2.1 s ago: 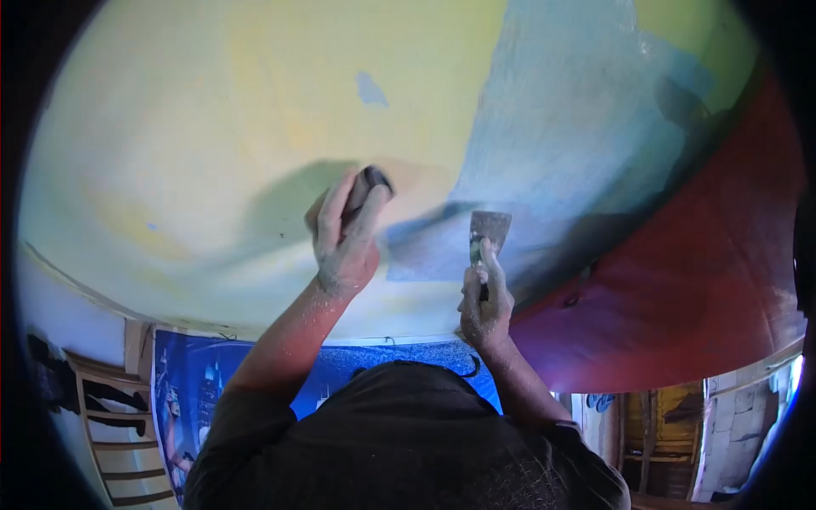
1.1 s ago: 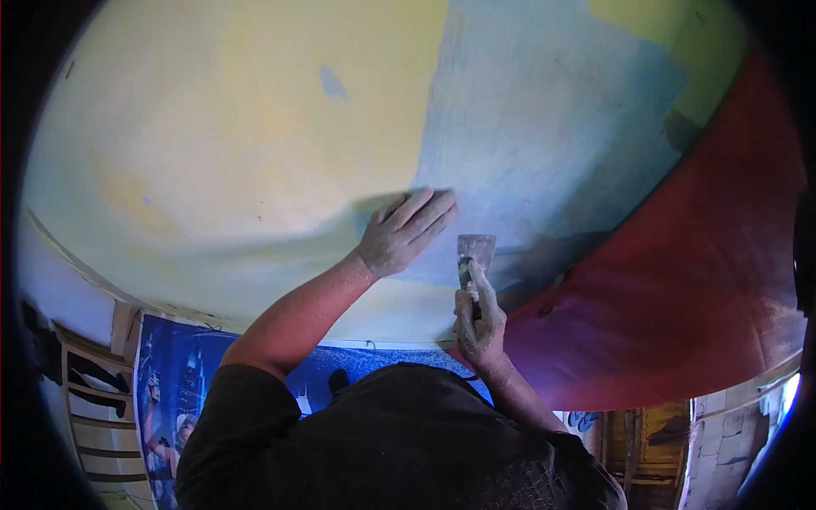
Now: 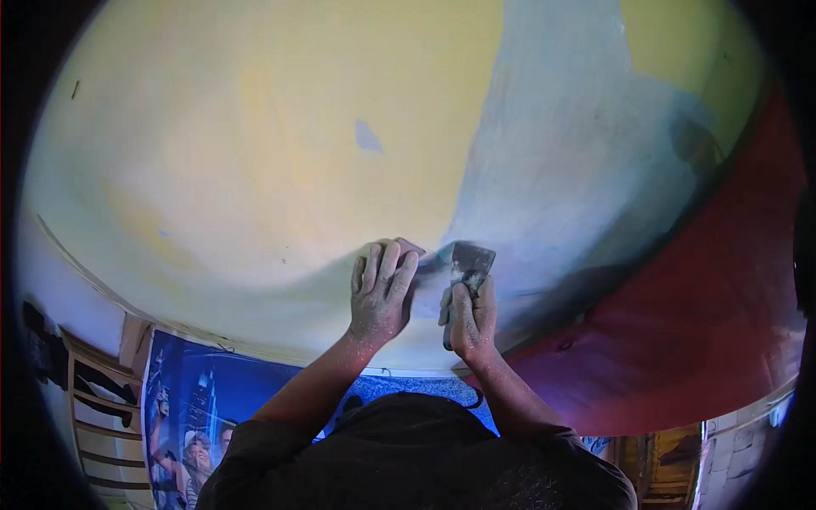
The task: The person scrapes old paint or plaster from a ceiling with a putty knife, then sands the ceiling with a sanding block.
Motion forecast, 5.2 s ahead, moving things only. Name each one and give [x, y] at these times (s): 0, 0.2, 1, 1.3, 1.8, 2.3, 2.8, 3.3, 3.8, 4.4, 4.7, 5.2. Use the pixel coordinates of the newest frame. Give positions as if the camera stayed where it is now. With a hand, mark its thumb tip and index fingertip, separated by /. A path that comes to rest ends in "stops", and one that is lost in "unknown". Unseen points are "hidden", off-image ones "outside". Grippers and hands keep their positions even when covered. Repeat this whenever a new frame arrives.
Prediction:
metal putty knife: [467, 282] [461, 277] [460, 270] [461, 269] [461, 268] [465, 260] [461, 273] [461, 272] [460, 274] [462, 268] stops
left hand: [410, 283]/[412, 255] [430, 303]/[410, 254] [426, 316]/[415, 257] [418, 313]/[416, 257] [414, 320]/[416, 257] unknown
right hand: [463, 283]/[457, 284] [455, 275]/[452, 282] [453, 266]/[451, 272] [453, 265]/[452, 273] [456, 261]/[455, 269] [458, 256]/[457, 264] [454, 266]/[452, 274] [454, 268]/[453, 274] [452, 268]/[452, 276] [456, 261]/[454, 269] [457, 258]/[455, 265] [461, 255]/[457, 264]

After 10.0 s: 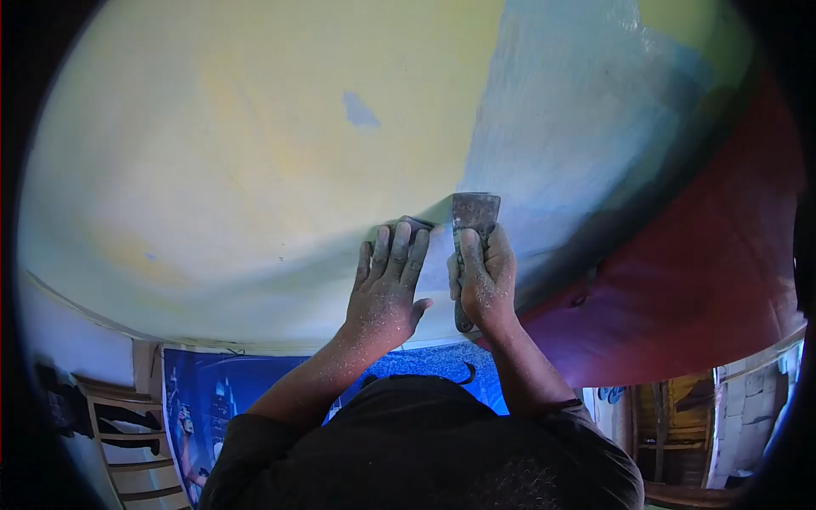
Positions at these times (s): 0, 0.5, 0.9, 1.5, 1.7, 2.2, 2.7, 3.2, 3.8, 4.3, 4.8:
metal putty knife: [472, 237] [473, 241] [476, 230] [477, 230] [479, 219] [475, 232] [475, 226] [475, 232] [479, 224] [476, 237] [492, 270]
right hand: [467, 232]/[461, 238] [467, 231]/[465, 240] [470, 225]/[468, 235] [471, 222]/[467, 231] [474, 211]/[468, 220] [469, 224]/[465, 233] [468, 217]/[466, 226] [468, 223]/[465, 230] [471, 216]/[470, 226] [468, 229]/[467, 242] [487, 265]/[483, 270]

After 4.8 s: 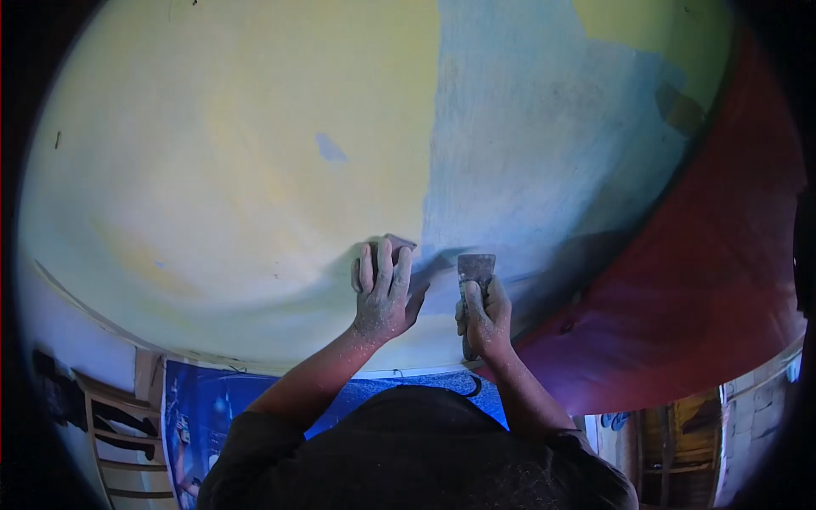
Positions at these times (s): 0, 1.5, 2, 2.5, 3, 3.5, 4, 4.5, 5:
metal putty knife: [474, 288] [452, 294] [436, 283] [431, 279] [428, 273] stops
dark rolled sandpaper pad: [395, 249] [380, 276] [378, 296] [400, 280] stops
left hand: [421, 285]/[402, 250] [373, 294]/[372, 266] [380, 303]/[379, 282] [415, 268]/[410, 261] [414, 271]/[408, 254] stops
right hand: [469, 282]/[466, 289] [446, 291]/[445, 291] [432, 270]/[432, 276] [432, 269]/[428, 269] [425, 261]/[421, 263] stops

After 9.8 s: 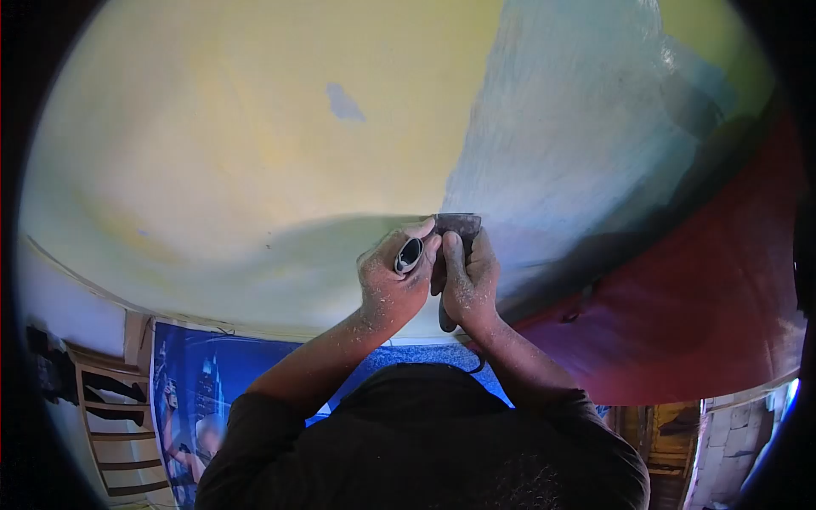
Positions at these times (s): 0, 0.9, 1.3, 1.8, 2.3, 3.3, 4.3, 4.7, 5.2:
metal putty knife: [454, 249] [447, 255] [445, 257] [445, 258] stops
left hand: [434, 240]/[429, 225] [431, 246]/[426, 232] [427, 250]/[423, 238] stops
right hand: [450, 234]/[443, 232] [447, 240]/[440, 238] [444, 245]/[438, 242] [444, 246]/[437, 243] [442, 246]/[436, 245] [440, 249]/[435, 248] [444, 245]/[436, 244] [444, 244]/[438, 242] [443, 248]/[437, 250]

